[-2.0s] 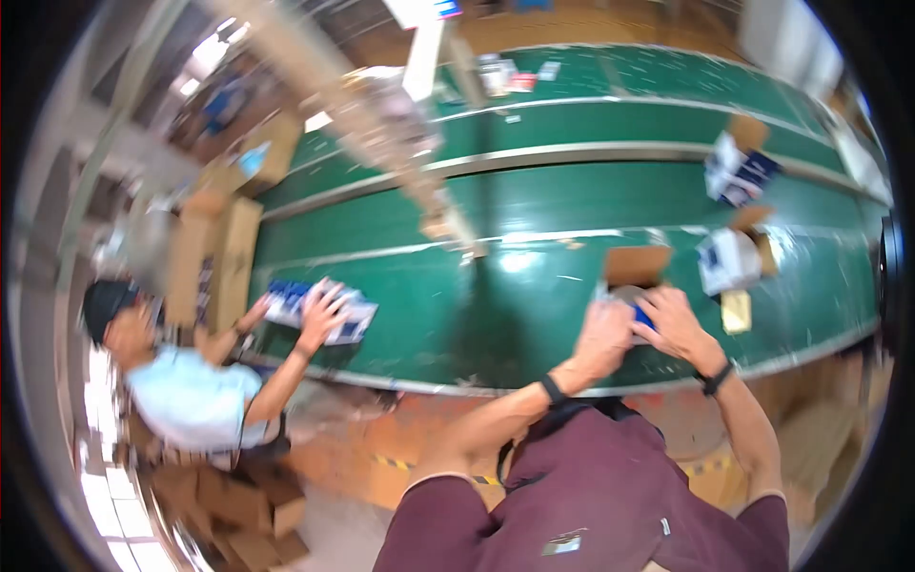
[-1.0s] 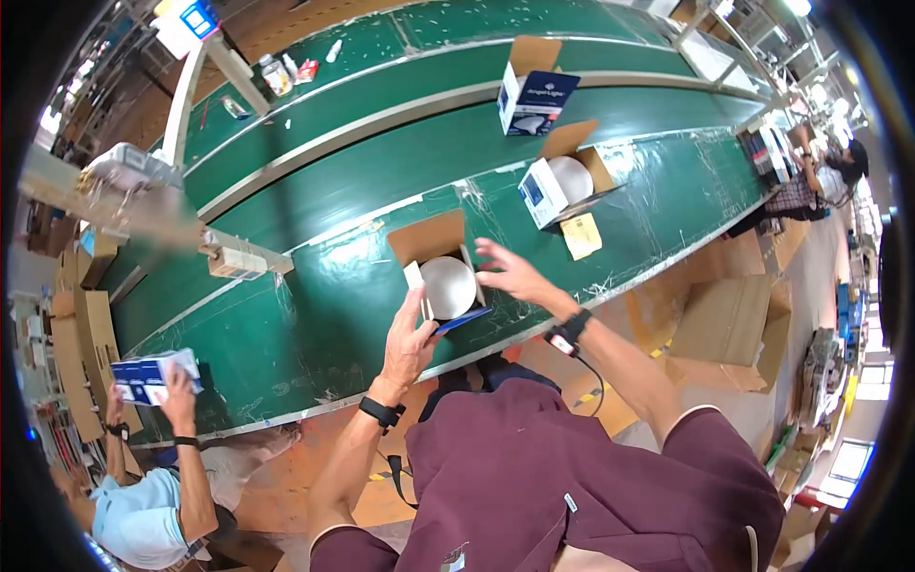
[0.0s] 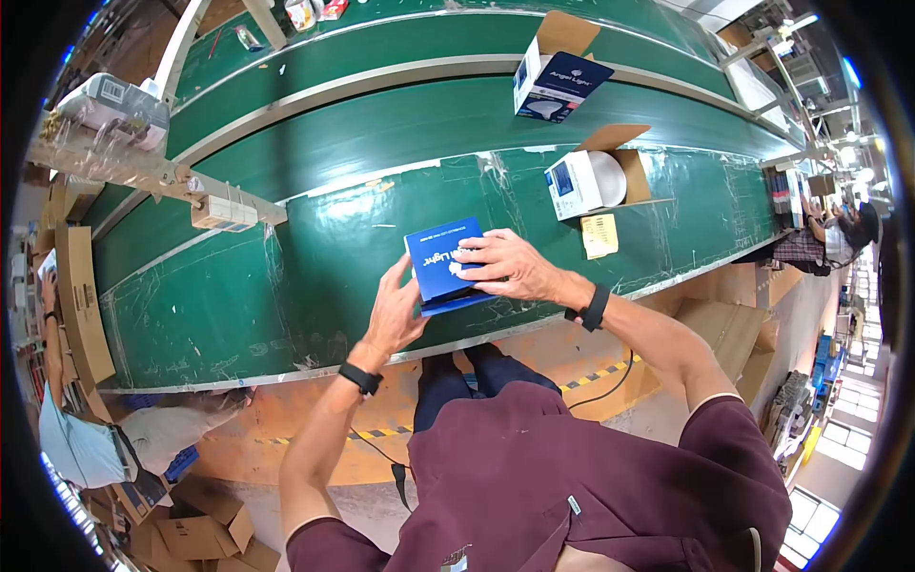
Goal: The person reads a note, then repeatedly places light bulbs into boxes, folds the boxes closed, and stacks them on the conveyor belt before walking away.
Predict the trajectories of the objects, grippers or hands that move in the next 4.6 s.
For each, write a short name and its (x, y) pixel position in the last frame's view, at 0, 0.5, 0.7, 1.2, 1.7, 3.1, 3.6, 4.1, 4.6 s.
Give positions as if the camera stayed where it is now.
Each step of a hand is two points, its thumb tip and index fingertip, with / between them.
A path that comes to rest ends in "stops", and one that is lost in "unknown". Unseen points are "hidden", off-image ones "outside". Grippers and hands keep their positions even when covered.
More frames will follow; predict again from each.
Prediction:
blue and white light bulb box: (449, 266) (449, 277) (440, 280) (201, 325) (138, 366) stops
blue and white light bulb box: (556, 79) (556, 79) (556, 79) (528, 76) (443, 209) (479, 280) (491, 296) (472, 286) (484, 278)
left hand: (433, 308)/(434, 274) (433, 322)/(432, 283) (392, 316)/(403, 289) (206, 357)/(195, 348) (380, 274)/(363, 212) (467, 266)/(472, 266) (386, 240)/(370, 195) (472, 316)/(457, 284) (456, 316)/(453, 298)
right hand: (479, 290)/(460, 276) (486, 319)/(466, 299) (460, 318)/(439, 299) (524, 46)/(538, 54) (508, 159)/(493, 153) (481, 299)/(487, 256) (471, 273)/(474, 248) (466, 307)/(470, 287) (472, 311)/(475, 307)

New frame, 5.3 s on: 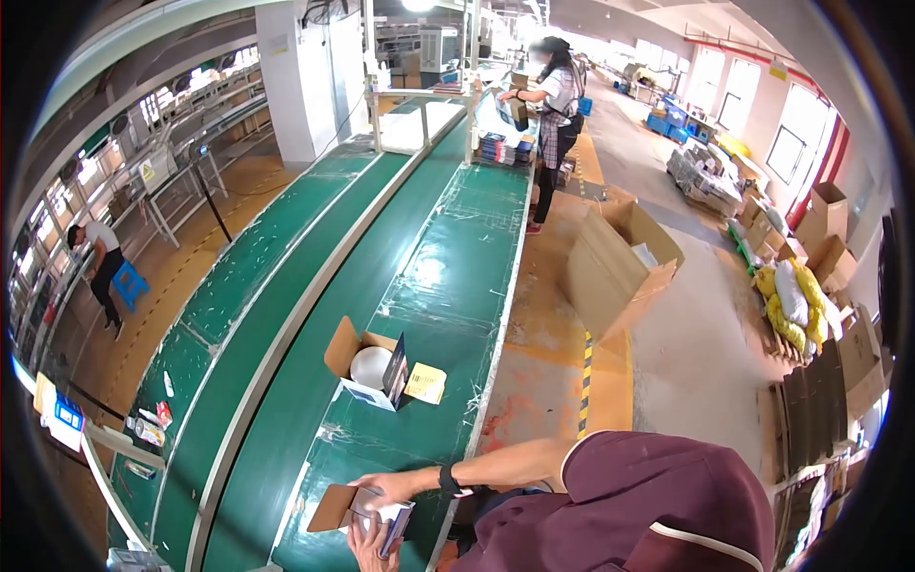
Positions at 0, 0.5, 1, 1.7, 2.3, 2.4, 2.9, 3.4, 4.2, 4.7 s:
blue and white light bulb box: (370, 518) (373, 525) (375, 522) (367, 520) outside outside hidden hidden hidden hidden
blue and white light bulb box: (372, 369) (372, 369) (372, 369) (372, 369) (372, 369) (374, 374) (343, 449) (368, 524) (367, 494) (374, 493)
left hand: (392, 546)/(385, 520) (396, 546)/(372, 526) (399, 547)/(371, 532) (402, 545)/(385, 532) outside outside (366, 526)/(312, 513) outside/(309, 569) (373, 504)/(383, 506) (384, 493)/(389, 495)
right hand: (363, 505)/(346, 488) (389, 540)/(364, 530) (392, 530)/(375, 532) (417, 517)/(397, 519) (381, 381)/(360, 369) (374, 392)/(354, 385) (362, 486)/(341, 495) (372, 507)/(376, 494) (390, 498)/(383, 492) (403, 499)/(360, 490)

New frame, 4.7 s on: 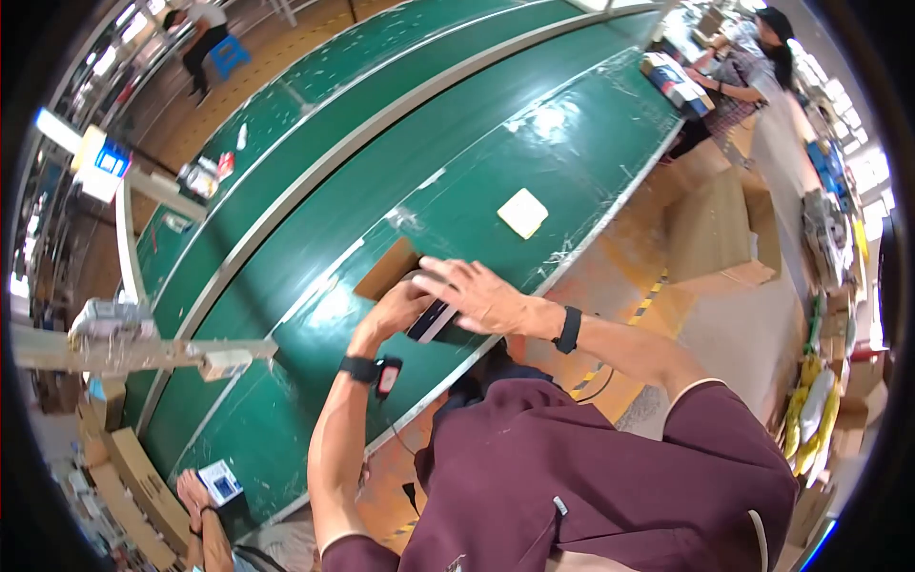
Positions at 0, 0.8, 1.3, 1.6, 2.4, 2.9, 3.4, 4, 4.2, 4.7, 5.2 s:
blue and white light bulb box: (419, 297) (414, 303) (420, 299) (418, 301) (404, 326) (402, 323) (407, 321) (403, 315) (401, 316) (398, 304) (380, 323)
left hand: (435, 301)/(438, 305) (369, 321)/(334, 283) (438, 341)/(426, 336) (428, 346)/(418, 341) (422, 354)/(411, 321) (424, 359)/(410, 322) (415, 367)/(407, 346) (403, 344)/(376, 340) (391, 340)/(359, 336) (388, 290)/(365, 288) (399, 307)/(348, 302)
right hand: (454, 315)/(419, 283) (421, 301)/(407, 274) (461, 332)/(447, 321) (449, 333)/(446, 321) (404, 310)/(388, 299) (409, 341)/(389, 321) (428, 332)/(421, 336) (425, 319)/(419, 287) (422, 319)/(416, 285) (422, 321)/(413, 294) (433, 332)/(422, 325)

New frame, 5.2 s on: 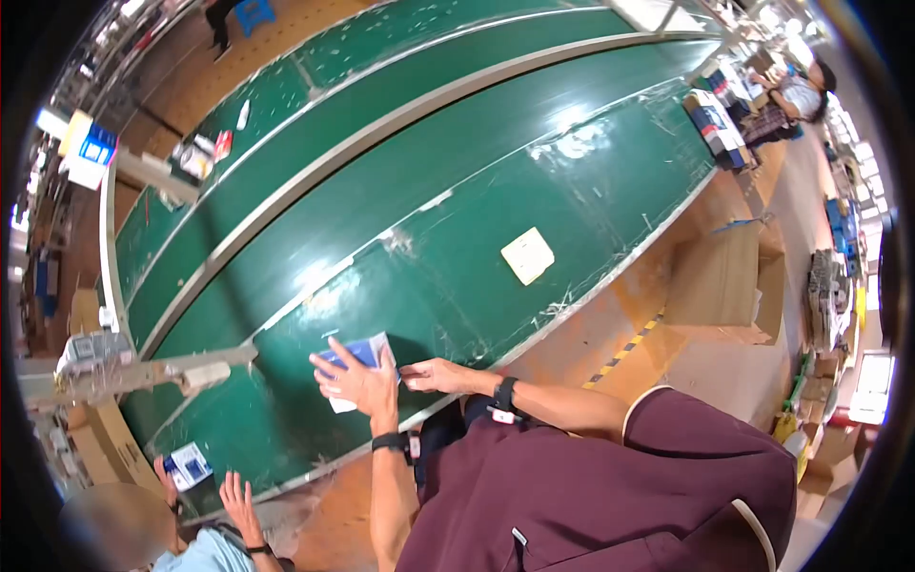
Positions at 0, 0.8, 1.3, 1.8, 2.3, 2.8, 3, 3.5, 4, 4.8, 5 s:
blue and white light bulb box: (357, 372) (242, 446) (209, 424) hidden hidden hidden hidden hidden hidden hidden hidden
yellow paper note: (528, 256) (519, 257) (345, 161) (288, 179) (238, 152) (226, 151) stops
small red packet: (222, 144) (222, 144) (222, 144) (222, 144) (222, 144) (222, 144) (224, 141) (249, 135) (234, 137) stops
left hand: (380, 349)/(328, 340) (243, 443)/(208, 444) (322, 321)/(292, 307) (257, 218)/(257, 220) (232, 156)/(236, 157) (227, 147)/(221, 151) (224, 147)/(217, 147) (247, 143)/(238, 140) (231, 141)/(225, 140) (445, 321)/(437, 312) (478, 363)/(458, 352)
right hand: (411, 379)/(402, 366) (516, 250)/(534, 241) (343, 153)/(349, 155) (291, 163)/(293, 169) (412, 233)/(409, 206) (418, 234)/(417, 208) (419, 235)/(420, 210) (420, 236)/(420, 210) (419, 235)/(418, 209) (415, 232)/(412, 204) (420, 245)/(418, 219)

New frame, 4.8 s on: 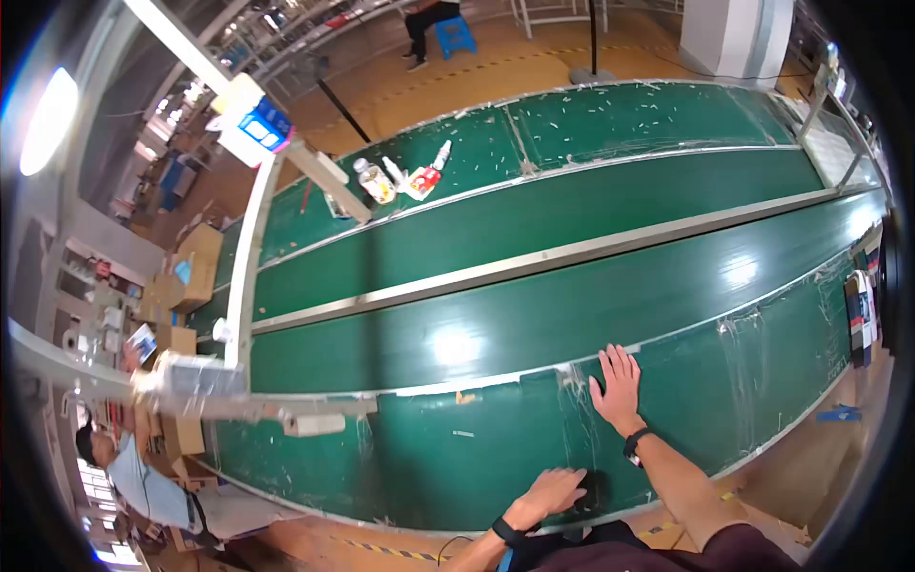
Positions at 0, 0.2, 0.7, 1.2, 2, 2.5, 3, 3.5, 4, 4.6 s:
left hand: (582, 478)/(578, 465) (592, 528)/(578, 509) (675, 538)/(681, 517) (628, 495)/(626, 465) (692, 420)/(689, 397) (790, 419)/(796, 402) (823, 382)/(825, 372) unknown
right hand: (594, 380)/(604, 351) (595, 400)/(604, 372) (685, 490)/(683, 486) (697, 552)/(690, 559) (705, 567)/outside (719, 550)/(711, 551) (763, 520)/(758, 521) (742, 555)/(736, 555) unknown

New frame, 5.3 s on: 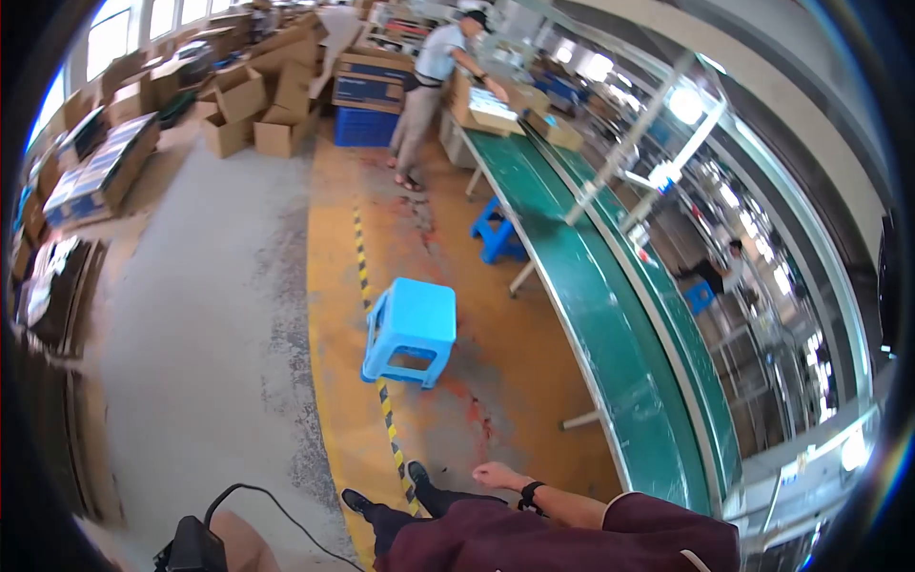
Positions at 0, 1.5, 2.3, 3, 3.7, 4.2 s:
left hand: (403, 505)/(387, 441) (578, 344)/(577, 322) (583, 344)/(574, 320) unknown
right hand: (472, 476)/(471, 476) (635, 506)/(625, 505) (637, 484)/(619, 500) stops

